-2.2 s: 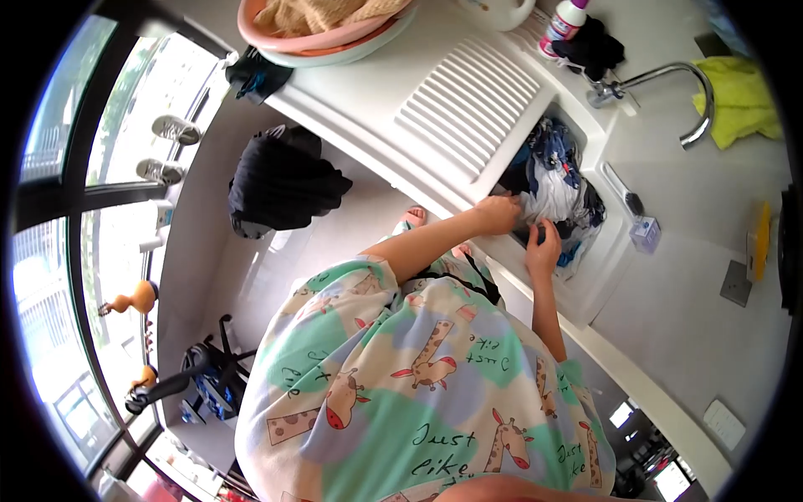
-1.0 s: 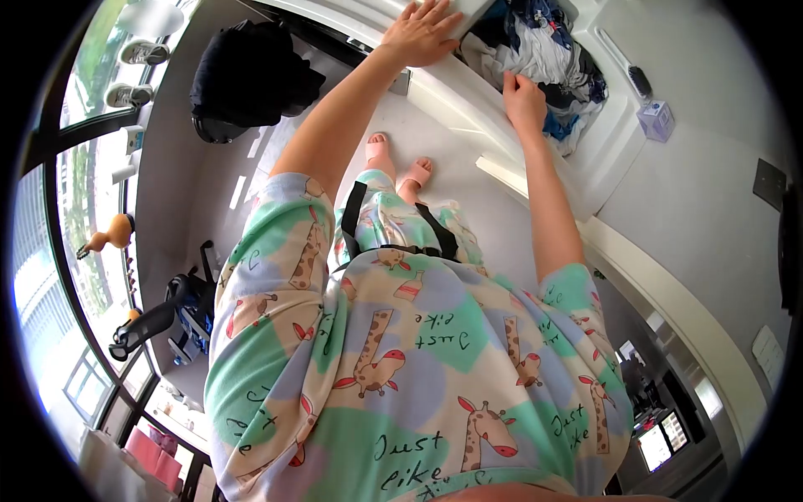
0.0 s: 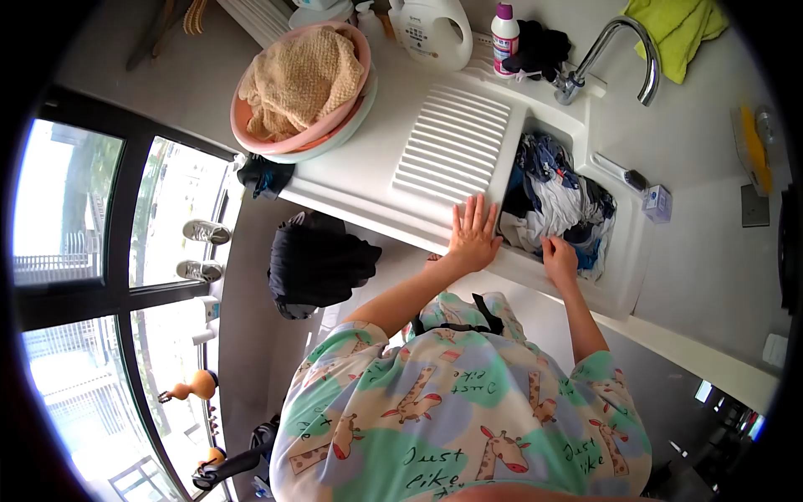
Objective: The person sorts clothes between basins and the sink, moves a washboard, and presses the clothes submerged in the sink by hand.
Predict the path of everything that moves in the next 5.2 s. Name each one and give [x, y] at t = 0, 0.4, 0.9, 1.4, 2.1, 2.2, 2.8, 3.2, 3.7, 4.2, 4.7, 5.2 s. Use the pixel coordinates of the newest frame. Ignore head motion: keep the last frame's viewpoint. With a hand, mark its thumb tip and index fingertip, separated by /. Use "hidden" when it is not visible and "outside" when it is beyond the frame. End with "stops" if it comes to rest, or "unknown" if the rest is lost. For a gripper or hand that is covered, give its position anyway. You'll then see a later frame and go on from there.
left hand: [499, 239]/[492, 204] [489, 236]/[495, 204] [492, 212]/[494, 197] [476, 173]/[475, 158] [486, 225]/[495, 187] [485, 225]/[495, 187] [485, 225]/[493, 186] [485, 224]/[492, 187] [486, 223]/[493, 188] [489, 219]/[496, 188] stops
right hand: [543, 239]/[549, 248] [547, 237]/[551, 248] [539, 221]/[545, 229] [493, 190]/[495, 189] [514, 220]/[517, 217] [501, 230]/[504, 229] [483, 254]/[500, 248] [481, 255]/[499, 248] [481, 254]/[498, 247] [488, 245]/[500, 241] [522, 188]/[529, 154] [520, 183]/[531, 159]

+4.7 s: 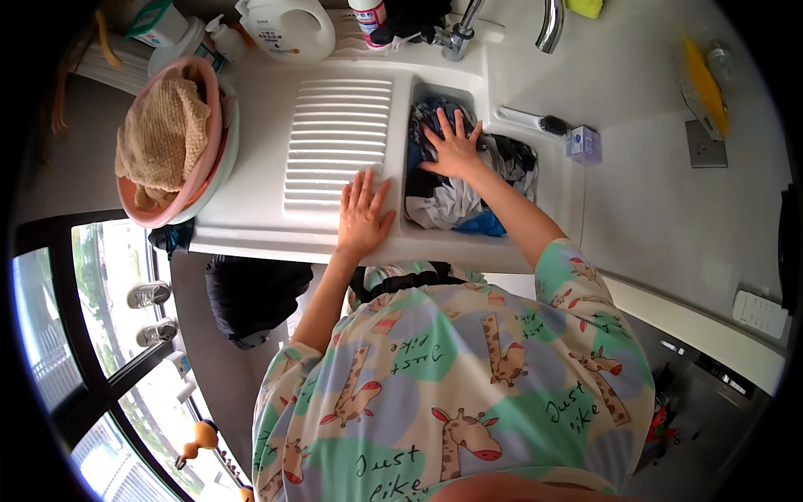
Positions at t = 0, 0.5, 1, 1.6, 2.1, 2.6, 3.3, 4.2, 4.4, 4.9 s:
left hand: [391, 213]/[389, 179] [392, 211]/[387, 178] [393, 210]/[388, 177] [350, 217]/[334, 184] [411, 222]/[403, 191] [354, 205]/[342, 177] [356, 206]/[340, 175] [356, 202]/[323, 169] [308, 193]/[270, 174] [337, 179]/[298, 166]
right hand: [423, 165]/[423, 126] [422, 157]/[431, 126] [425, 148]/[433, 128] [420, 176]/[425, 154] [418, 175]/[424, 154] [431, 161]/[415, 164] [413, 156]/[401, 159] [428, 164]/[421, 167] [376, 176]/[359, 187] [438, 167]/[425, 171]

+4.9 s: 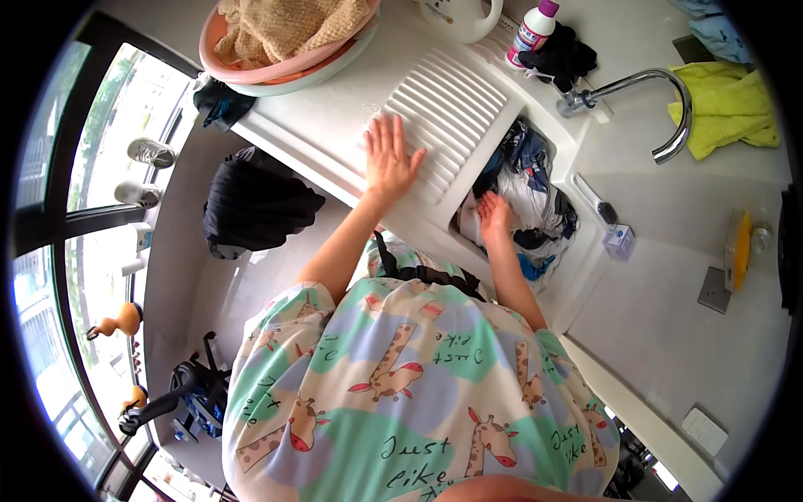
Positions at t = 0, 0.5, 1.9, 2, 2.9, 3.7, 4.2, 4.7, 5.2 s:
white and pink bottle with purple cap: [532, 34] [532, 34] [532, 34] [532, 34] [532, 34] [518, 13] [510, 28] stops
left hand: [423, 150]/[396, 116] [382, 122]/[349, 96] [471, 78]/[458, 47] [471, 78]/[458, 48] [469, 78]/[458, 50] [470, 77]/[459, 49] [470, 78]/[459, 49] [468, 85]/[461, 55] [454, 161]/[457, 126]
right hand: [499, 192]/[485, 188] [501, 149]/[480, 140] [549, 119]/[530, 105] [530, 157]/[514, 144] [533, 34]/[567, 34] [506, 14]/[533, 10] [499, 142]/[520, 128] [480, 197]/[500, 173] [480, 196]/[501, 173]

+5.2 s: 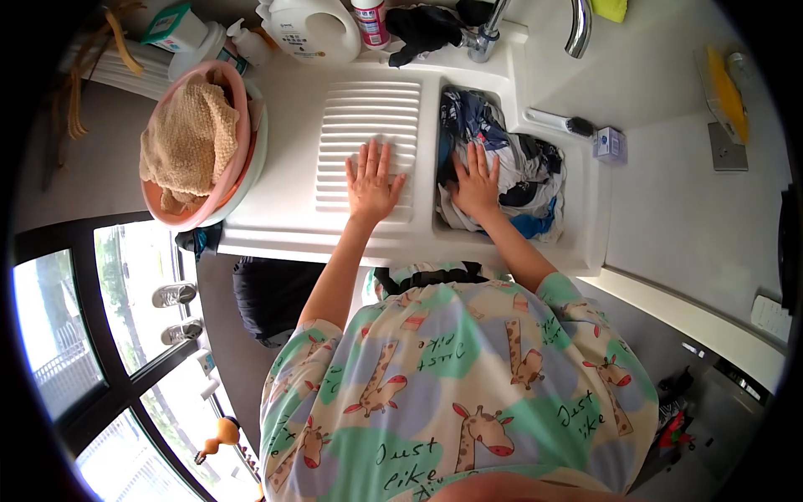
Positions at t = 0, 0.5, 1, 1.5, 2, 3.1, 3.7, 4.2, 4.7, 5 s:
pile of wet white and blue clothes: [502, 167] [512, 183] [512, 184] [509, 171] [477, 132] [543, 133] [537, 123] [542, 130] [576, 159] [568, 165]
left hand: [402, 173]/[385, 141] [405, 180]/[388, 149] [404, 180]/[388, 150] [385, 172]/[361, 141] [373, 133]/[346, 107] [407, 144]/[376, 121] [501, 199]/[499, 135] [498, 194]/[497, 135] [493, 216]/[475, 160] [492, 220]/[466, 166]
right hand: [449, 184]/[455, 153] [451, 184]/[456, 155] [451, 184]/[456, 155] [453, 182]/[453, 153] [447, 174]/[449, 149] [471, 174]/[469, 156] [502, 179]/[506, 148] [494, 179]/[501, 148] [504, 195]/[514, 148] [503, 202]/[513, 149]

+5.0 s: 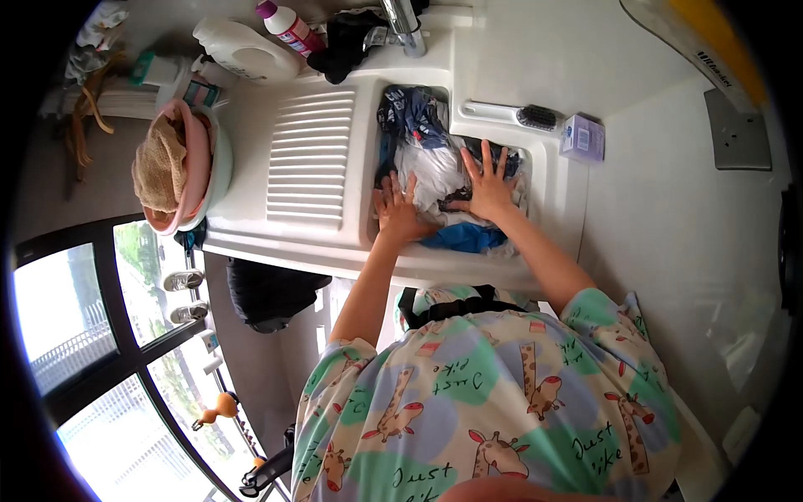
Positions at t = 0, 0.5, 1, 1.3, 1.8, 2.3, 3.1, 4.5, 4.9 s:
small black cloth bundle: [343, 48] [343, 48] [370, 84] [353, 68] outside [348, 45] stops
left hand: [440, 230]/[409, 173] [434, 230]/[408, 173] [386, 109]/[385, 79] [349, 83]/[350, 63] [371, 19]/[369, 6] [435, 177]/[415, 142] [421, 172]/[407, 152] [441, 204]/[406, 159] [442, 208]/[404, 158]

